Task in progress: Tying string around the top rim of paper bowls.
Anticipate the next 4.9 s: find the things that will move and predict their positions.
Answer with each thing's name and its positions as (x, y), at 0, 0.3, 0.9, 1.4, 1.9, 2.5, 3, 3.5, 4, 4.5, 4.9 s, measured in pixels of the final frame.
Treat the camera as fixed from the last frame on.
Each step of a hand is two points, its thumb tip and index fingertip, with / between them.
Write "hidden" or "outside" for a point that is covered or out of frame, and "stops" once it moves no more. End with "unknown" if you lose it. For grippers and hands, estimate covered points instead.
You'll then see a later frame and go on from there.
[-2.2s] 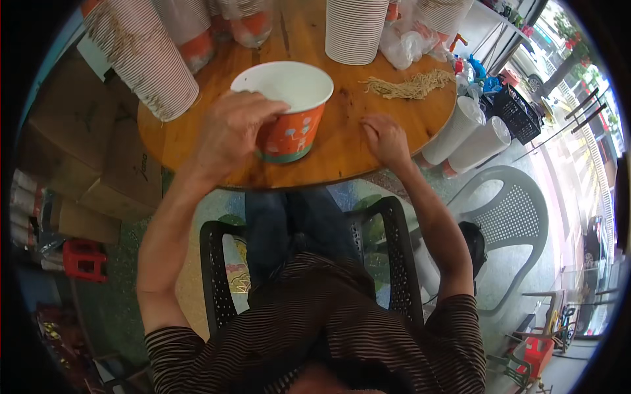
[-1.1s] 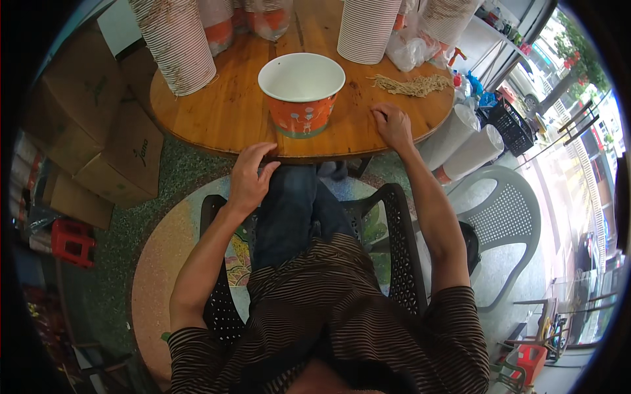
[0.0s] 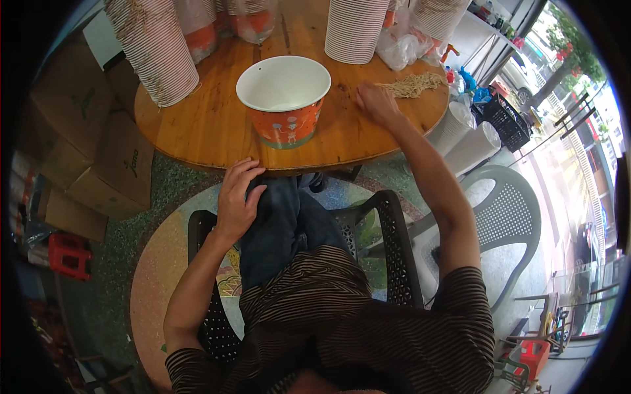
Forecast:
orange paper bowl: (283, 100) (283, 100) (283, 100) (283, 100) (283, 100) (283, 100) (283, 100) (282, 107) (278, 238) (235, 208) (136, 184)
bundle of twine strings: (409, 87) (403, 93) (399, 92) (397, 90) (403, 81) (404, 87) stops
single piece of twine: hidden hidden hidden (362, 115) (312, 239) (284, 256) (287, 248) (311, 231) (295, 231) (297, 272) (314, 247)
left hand: (263, 185)/(263, 169) (297, 194)/(300, 179) (361, 131)/(348, 119) (352, 125)/(352, 122) (244, 286)/(249, 290) (285, 227)/(285, 231) (262, 191)/(261, 184) (290, 124)/(285, 110) (264, 244)/(262, 232) (233, 244)/(226, 229) (128, 216)/(115, 201)
right hand: (362, 94)/(364, 90) (362, 123)/(363, 117) (388, 107)/(382, 91) (382, 105)/(378, 95) (392, 89)/(390, 85) (300, 234)/(288, 207) (304, 207)/(304, 211) (338, 178)/(334, 183) (304, 232)/(305, 231) (300, 266)/(302, 263) (345, 181)/(341, 182)

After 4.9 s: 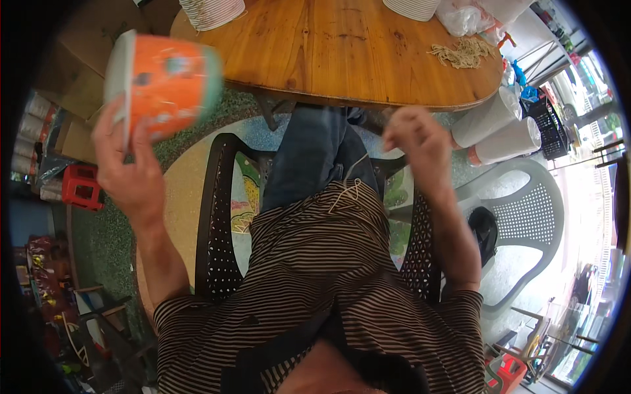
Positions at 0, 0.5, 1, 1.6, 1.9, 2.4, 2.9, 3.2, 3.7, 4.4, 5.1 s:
orange paper bowl: (163, 87) (192, 161) (218, 187) (231, 176) (228, 184) (238, 166) (236, 166) (237, 163) (230, 159) (215, 178) (180, 84)
single piece of twine: (348, 185) (379, 184) (384, 180) (390, 176) (399, 170) (417, 158) (444, 141) (453, 91) (407, 35) (270, 103) (302, 100)
dark plastic armchair: (422, 231) (424, 219) (419, 236) (428, 219) (424, 230) (432, 222) (439, 205) (438, 199) (438, 168) stops
left hand: (145, 116)/(134, 99) (217, 170)/(203, 180) (225, 195)/(212, 202) (229, 166)/(222, 171) (224, 178)/(217, 181) (232, 153)/(225, 160) (230, 150)/(227, 151) (231, 153)/(232, 139) (221, 187)/(238, 159) (234, 145)/(247, 161) (145, 104)/(148, 95)
right hand: (397, 121)/(391, 122) (432, 159)/(431, 166) (437, 174)/(434, 182) (451, 164)/(448, 170) (447, 168)/(442, 177) (447, 155)/(441, 156) (503, 106)/(502, 119) (487, 62)/(494, 84) outside (279, 95)/(284, 101) (320, 78)/(320, 85)

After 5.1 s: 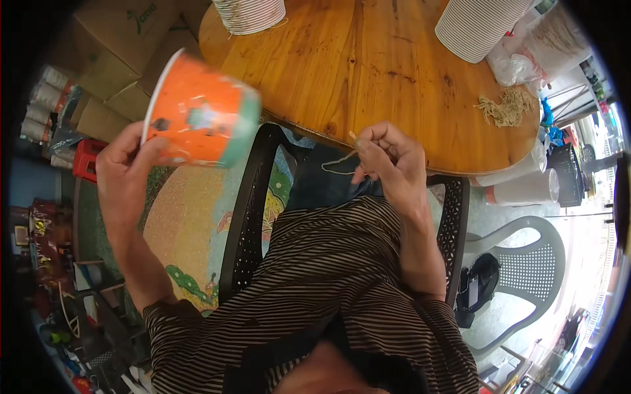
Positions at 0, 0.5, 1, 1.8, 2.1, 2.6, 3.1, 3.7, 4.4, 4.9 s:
orange paper bowl: (200, 111) (384, 74) (383, 75) (383, 74) (382, 74) (384, 73) (371, 72) (377, 77) (368, 67) (374, 70)
single piece of twine: (337, 163) (391, 182) (391, 178) (393, 170) (393, 170) (393, 166) (392, 164) (387, 133) (422, 124) (448, 110)
left hand: (159, 138)/(163, 127) (368, 92)/(380, 73) (350, 92)/(362, 77) (377, 110)/(389, 85) (377, 110)/(388, 85) (383, 86)/(394, 76) (387, 89)/(391, 94) (375, 60)/(371, 67) (440, 91)/(437, 87) (435, 108)/(424, 108)
right hand: (360, 141)/(358, 146) (412, 136)/(406, 138) (404, 124)/(396, 129) (401, 116)/(393, 121) (400, 115)/(392, 119) (398, 110)/(390, 115) (402, 107)/(391, 113) (393, 118)/(383, 124) (426, 135)/(421, 134) (454, 111)/(451, 107)

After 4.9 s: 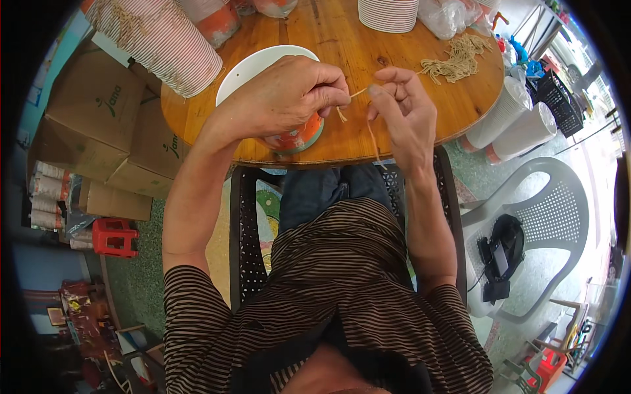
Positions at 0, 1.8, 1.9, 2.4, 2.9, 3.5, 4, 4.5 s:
orange paper bowl: (274, 93) (263, 100) (265, 101) (263, 99) (261, 97) (258, 98) (252, 96) (259, 96)
single piece of twine: (363, 93) (343, 125) (341, 137) (337, 140) (341, 116) (336, 117) (332, 114) (322, 106)
left hand: (344, 98)/(337, 102) (325, 107)/(330, 104) (321, 105)/(325, 105) (322, 98)/(317, 100) (319, 98)/(319, 97) (309, 96)/(309, 91) (307, 101)/(307, 94) (310, 92)/(312, 82)
right hand: (372, 91)/(370, 88) (344, 115)/(338, 104) (332, 113)/(326, 101) (326, 109)/(321, 103) (329, 111)/(332, 104) (324, 112)/(322, 108) (324, 111)/(320, 108) (328, 103)/(323, 103)

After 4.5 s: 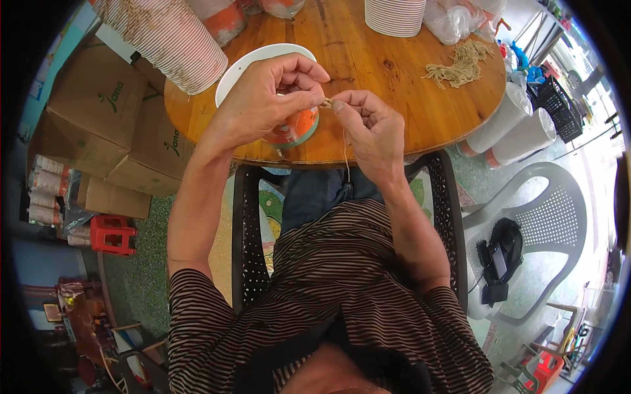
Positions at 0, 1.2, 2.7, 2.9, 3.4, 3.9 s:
single piece of twine: (333, 106) (344, 109) (336, 105) (336, 105) (341, 105) (354, 111)
left hand: (323, 93)/(324, 82) (329, 92)/(325, 77) (312, 92)/(322, 74) (306, 95)/(318, 76) (299, 96)/(310, 82) (339, 122)/(345, 98)
right hand: (338, 104)/(333, 104) (340, 110)/(345, 98) (348, 110)/(350, 105) (352, 112)/(352, 106) (360, 107)/(358, 105) (368, 116)/(365, 115)

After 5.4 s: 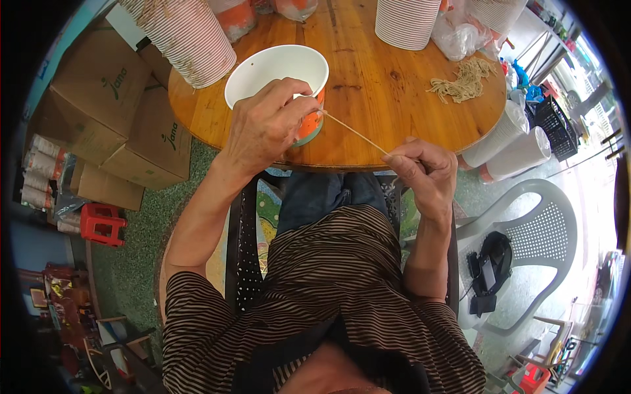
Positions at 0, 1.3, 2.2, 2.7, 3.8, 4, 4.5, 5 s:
orange paper bowl: (280, 91) (298, 89) (287, 84) (335, 93) (346, 89) stops
single piece of twine: (357, 134) (376, 114) (373, 64) (368, 49) (389, 62) stops
left hand: (301, 114)/(316, 104) (237, 90)/(251, 90) (343, 89)/(346, 54) (308, 119)/(315, 112) (353, 122)/(359, 102) (352, 123)/(360, 101) (352, 123)/(360, 102) (354, 113)/(362, 99)
right hand: (388, 158)/(386, 156) (483, 164)/(484, 124) (503, 79)/(478, 50) (447, 55)/(438, 57) (373, 139)/(377, 137) (373, 138)/(377, 136) (373, 132)/(377, 136) (372, 128)/(376, 131)

